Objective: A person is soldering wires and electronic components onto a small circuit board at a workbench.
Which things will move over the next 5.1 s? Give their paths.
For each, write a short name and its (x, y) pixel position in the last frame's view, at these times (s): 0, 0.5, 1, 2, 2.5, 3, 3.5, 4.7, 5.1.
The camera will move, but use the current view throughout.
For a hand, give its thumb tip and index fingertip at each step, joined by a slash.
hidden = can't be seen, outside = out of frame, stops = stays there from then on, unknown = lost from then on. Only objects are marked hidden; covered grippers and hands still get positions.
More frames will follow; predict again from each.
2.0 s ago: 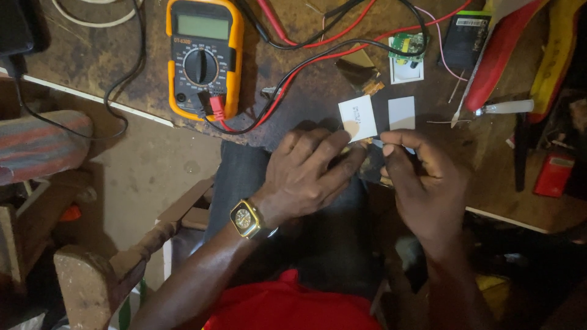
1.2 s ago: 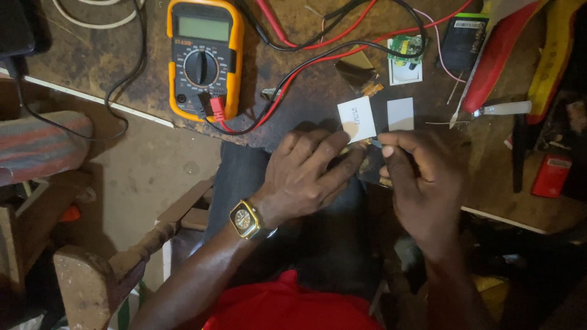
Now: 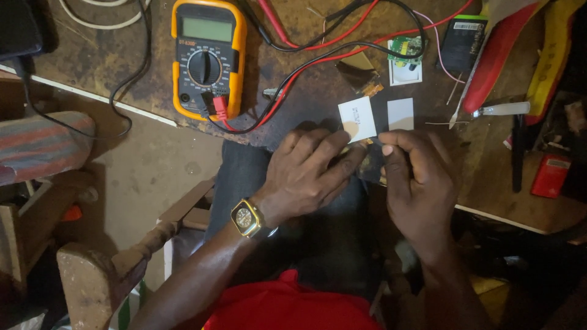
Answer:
thin metal blade: (379, 143) (379, 143) (378, 143) (385, 143) (389, 144) (394, 145) (386, 146) hidden hidden
left hand: (353, 164)/(364, 147) (351, 161)/(363, 147) (351, 162)/(362, 147) (346, 164)/(356, 149) (351, 167)/(357, 153) (349, 166)/(359, 150) (347, 166)/(359, 152) (350, 166)/(353, 147) (340, 170)/(351, 147)
right hand: (393, 145)/(384, 137) (392, 144)/(385, 138) (392, 145)/(384, 135) (373, 140)/(384, 125) (374, 146)/(377, 138) (398, 143)/(398, 136) (381, 144)/(384, 138) (419, 146)/(410, 136) (472, 139)/(463, 129)

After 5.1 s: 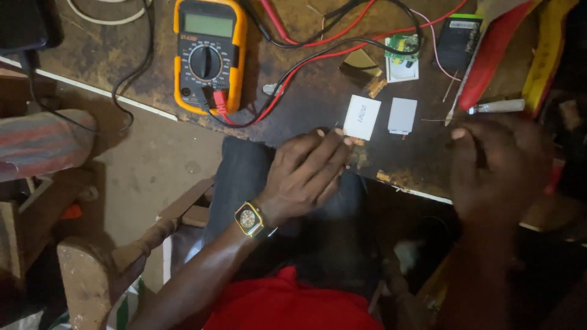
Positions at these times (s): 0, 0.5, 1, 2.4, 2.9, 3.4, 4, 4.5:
white backlight panel with printed text: (361, 117) (355, 114) (350, 114) (360, 117) (360, 117) (360, 117) (350, 111) (354, 113)
black-handled soldering iron: hidden hidden hidden outside outside (537, 305) (469, 186) (452, 195)
left hand: (339, 166)/(349, 143) (340, 170)/(348, 144) (344, 171)/(344, 137) (356, 126)/(340, 115) (345, 129)/(343, 118) (339, 122)/(344, 111) (348, 123)/(345, 104) (351, 130)/(354, 105)
right hand: (468, 137)/(459, 127) (380, 158)/(369, 132) (375, 158)/(371, 125) outside outside (538, 314)/(540, 296) (470, 185)/(477, 174) (439, 188)/(449, 175)

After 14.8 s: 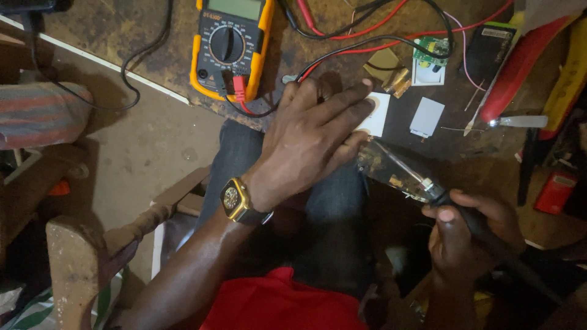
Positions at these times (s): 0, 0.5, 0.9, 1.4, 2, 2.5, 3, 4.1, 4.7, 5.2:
black-handled soldering iron: (460, 210) (459, 209) (459, 209) (460, 209) (459, 210) (458, 210) (461, 210) (482, 220) (492, 219) (498, 218)
right hand: (451, 207)/(460, 197) (448, 207)/(458, 199) (448, 207)/(458, 198) (449, 207)/(459, 198) (446, 207)/(458, 198) (448, 208)/(457, 200) (447, 206)/(459, 199) (485, 219)/(482, 205) (501, 216)/(490, 203) (510, 218)/(495, 203)

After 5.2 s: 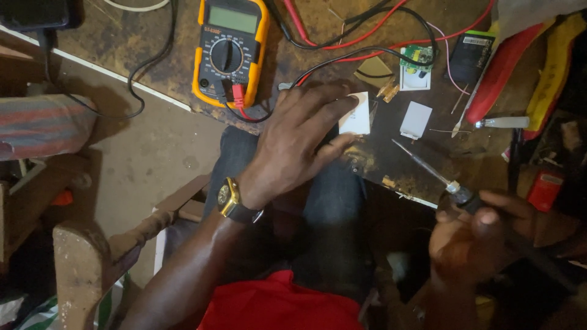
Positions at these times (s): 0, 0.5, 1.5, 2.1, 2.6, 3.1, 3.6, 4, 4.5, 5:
white backlight panel with printed text: (354, 114) (359, 122) (364, 125) (438, 142) stops
small plain grey-white panel: (415, 120) (415, 120) (415, 120) (415, 120) (420, 117) (420, 124) (419, 130) (421, 131) (433, 155) (435, 202)
black-handled soldering iron: (483, 214) (498, 212) (510, 213) (537, 216) (531, 217) (529, 216) (527, 215) (526, 215) (527, 215) (480, 223)
left hand: (356, 136)/(354, 103) (357, 145)/(356, 102) (363, 149)/(357, 128) (429, 160)/(427, 148) (389, 136)/(424, 108) (400, 132)/(415, 104) (408, 137)/(410, 120) (407, 136)/(406, 130) (420, 146)/(407, 151) (418, 191)/(420, 204)
right hand: (493, 212)/(481, 199) (507, 211)/(495, 198) (504, 201)/(516, 202) (553, 225)/(541, 218) (547, 218)/(541, 208) (545, 218)/(537, 204) (542, 217)/(536, 204) (541, 217)/(534, 202) (549, 224)/(535, 201) (444, 216)/(492, 202)

